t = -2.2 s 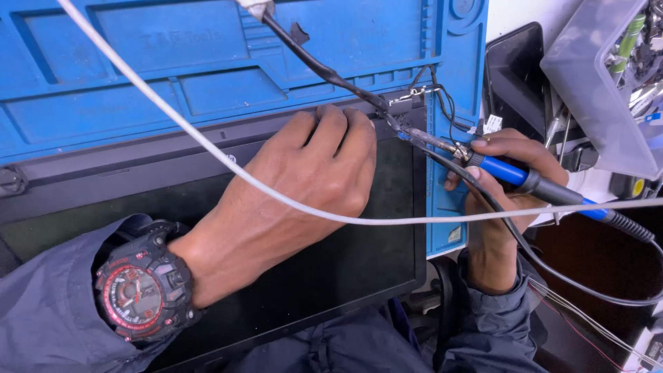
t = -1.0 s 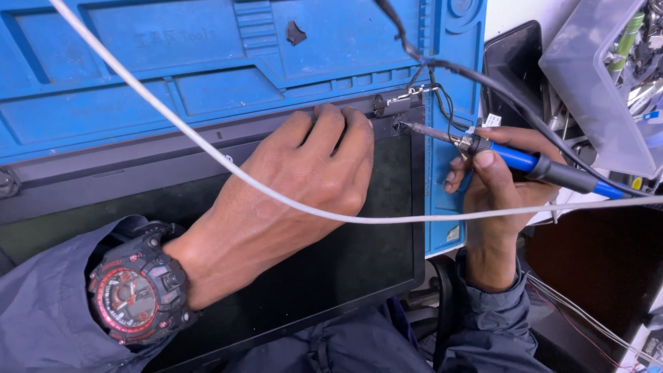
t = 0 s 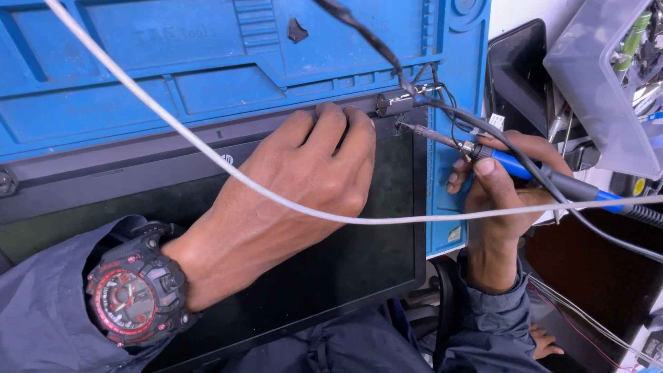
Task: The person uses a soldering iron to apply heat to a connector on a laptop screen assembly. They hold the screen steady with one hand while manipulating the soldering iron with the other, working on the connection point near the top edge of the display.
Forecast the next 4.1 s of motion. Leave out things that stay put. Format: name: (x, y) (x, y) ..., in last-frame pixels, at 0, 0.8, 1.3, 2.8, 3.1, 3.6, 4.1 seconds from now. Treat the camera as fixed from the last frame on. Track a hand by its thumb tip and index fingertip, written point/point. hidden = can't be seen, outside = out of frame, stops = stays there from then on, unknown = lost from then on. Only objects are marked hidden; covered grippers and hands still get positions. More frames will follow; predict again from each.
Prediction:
blue soldering iron: (520, 170) (524, 179) (542, 146) (536, 140) (547, 154) (525, 179) (523, 176)
right hand: (481, 160)/(489, 144) (475, 167)/(485, 151) (507, 129)/(496, 130) (500, 124)/(493, 123) (508, 140)/(506, 133) (482, 162)/(493, 151) (477, 163)/(492, 149)

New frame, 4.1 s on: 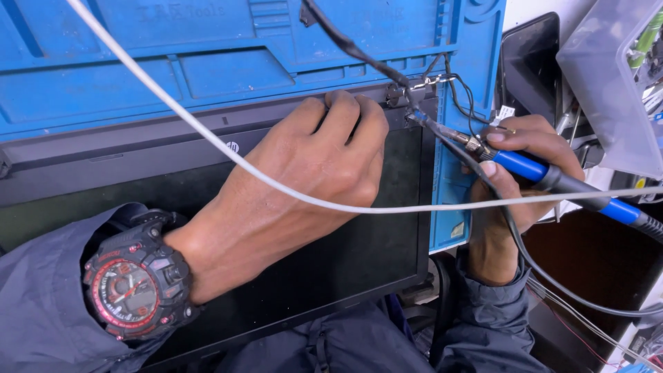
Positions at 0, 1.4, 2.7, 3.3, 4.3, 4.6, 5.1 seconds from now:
blue soldering iron: (534, 172) (558, 156) (580, 166) (540, 173) (553, 149) (548, 136) (545, 139)
left hand: (352, 128)/(338, 134) (350, 125)/(337, 145) (392, 117)/(364, 142) (328, 161)/(369, 130) (336, 163)/(356, 124) (333, 162)/(355, 122) (327, 164)/(350, 127)
right hand: (487, 158)/(502, 145) (516, 145)/(532, 134) (537, 155)/(540, 146) (498, 157)/(504, 138) (511, 131)/(509, 132) (513, 117)/(503, 121) (506, 122)/(501, 123)

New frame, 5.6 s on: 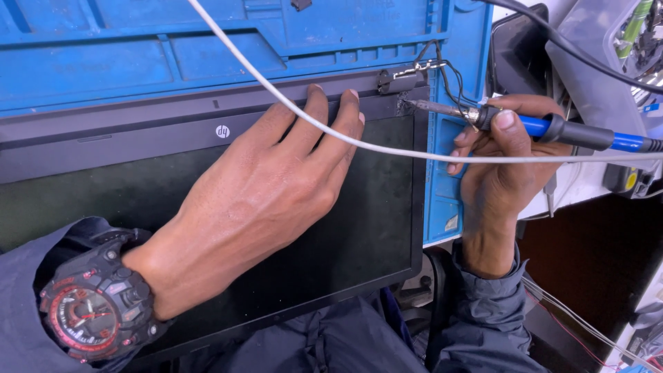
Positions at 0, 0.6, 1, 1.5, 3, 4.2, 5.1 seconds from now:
blue soldering iron: (538, 127) (536, 130) (522, 172) (513, 173) (515, 177) (526, 160) (518, 167)
right hand: (499, 113)/(496, 110) (499, 114)/(498, 110) (484, 163)/(505, 146) (475, 152)/(485, 138) (476, 155)/(486, 145) (493, 150)/(513, 133) (485, 148)/(483, 131)

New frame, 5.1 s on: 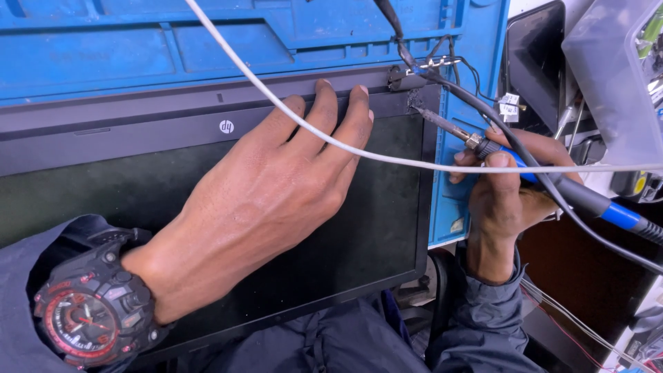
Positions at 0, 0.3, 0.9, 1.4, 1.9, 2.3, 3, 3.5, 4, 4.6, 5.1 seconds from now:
right hand: (497, 151)/(494, 134) (489, 147)/(497, 130) (492, 151)/(489, 135) (498, 149)/(499, 129) (496, 152)/(498, 136) (488, 152)/(490, 139) (489, 156)/(492, 146) (489, 158)/(492, 149) (493, 155)/(506, 149) (496, 155)/(509, 144) (494, 159)/(507, 155)

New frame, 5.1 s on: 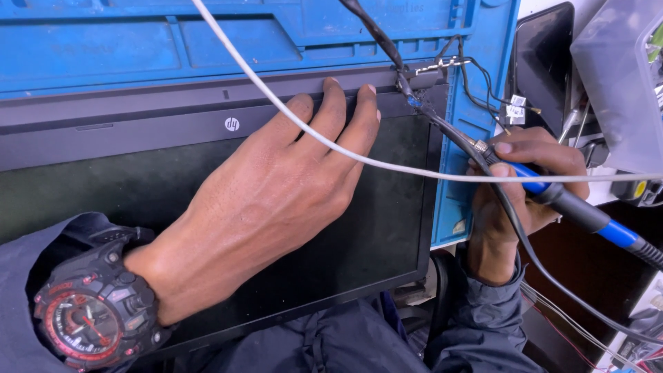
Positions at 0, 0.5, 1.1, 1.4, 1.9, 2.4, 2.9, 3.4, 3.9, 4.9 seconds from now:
blue soldering iron: (537, 185) (534, 188) (541, 180) (542, 180) (541, 178) (544, 178) (533, 179) (533, 182) (535, 180) (570, 135)
left hand: (332, 155)/(353, 111) (324, 152)/(341, 118) (328, 154)/(347, 116) (333, 159)/(348, 118) (326, 155)/(343, 120) (329, 157)/(346, 122) (334, 161)/(354, 115) (330, 160)/(349, 119) (329, 159)/(353, 114) (327, 153)/(347, 117)
right hand: (501, 163)/(514, 158) (495, 164)/(506, 160) (494, 157)/(513, 148) (496, 159)/(514, 149) (497, 156)/(516, 143) (499, 158)/(517, 150) (495, 157)/(511, 152) (492, 158)/(505, 151) (496, 158)/(511, 151) (536, 112)/(530, 122)

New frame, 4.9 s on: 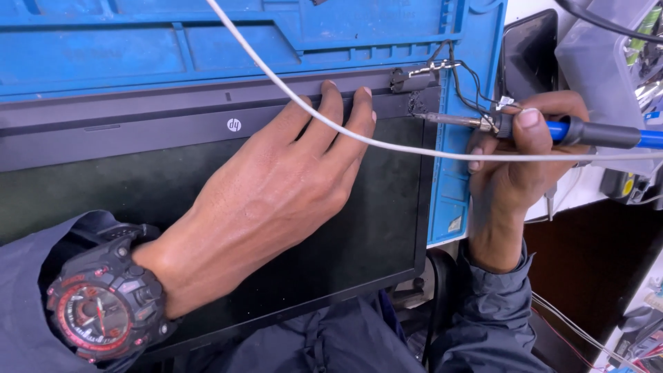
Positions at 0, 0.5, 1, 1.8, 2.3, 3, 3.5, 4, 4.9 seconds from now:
left hand: (326, 151)/(345, 116) (322, 164)/(344, 126) stops
right hand: (524, 110)/(519, 120) (517, 115)/(518, 121) (516, 116)/(516, 123) (515, 118)/(516, 122) (514, 120)/(516, 119) (512, 123)/(514, 122) (516, 119)/(516, 119) (517, 114)/(512, 123) (519, 112)/(514, 119)

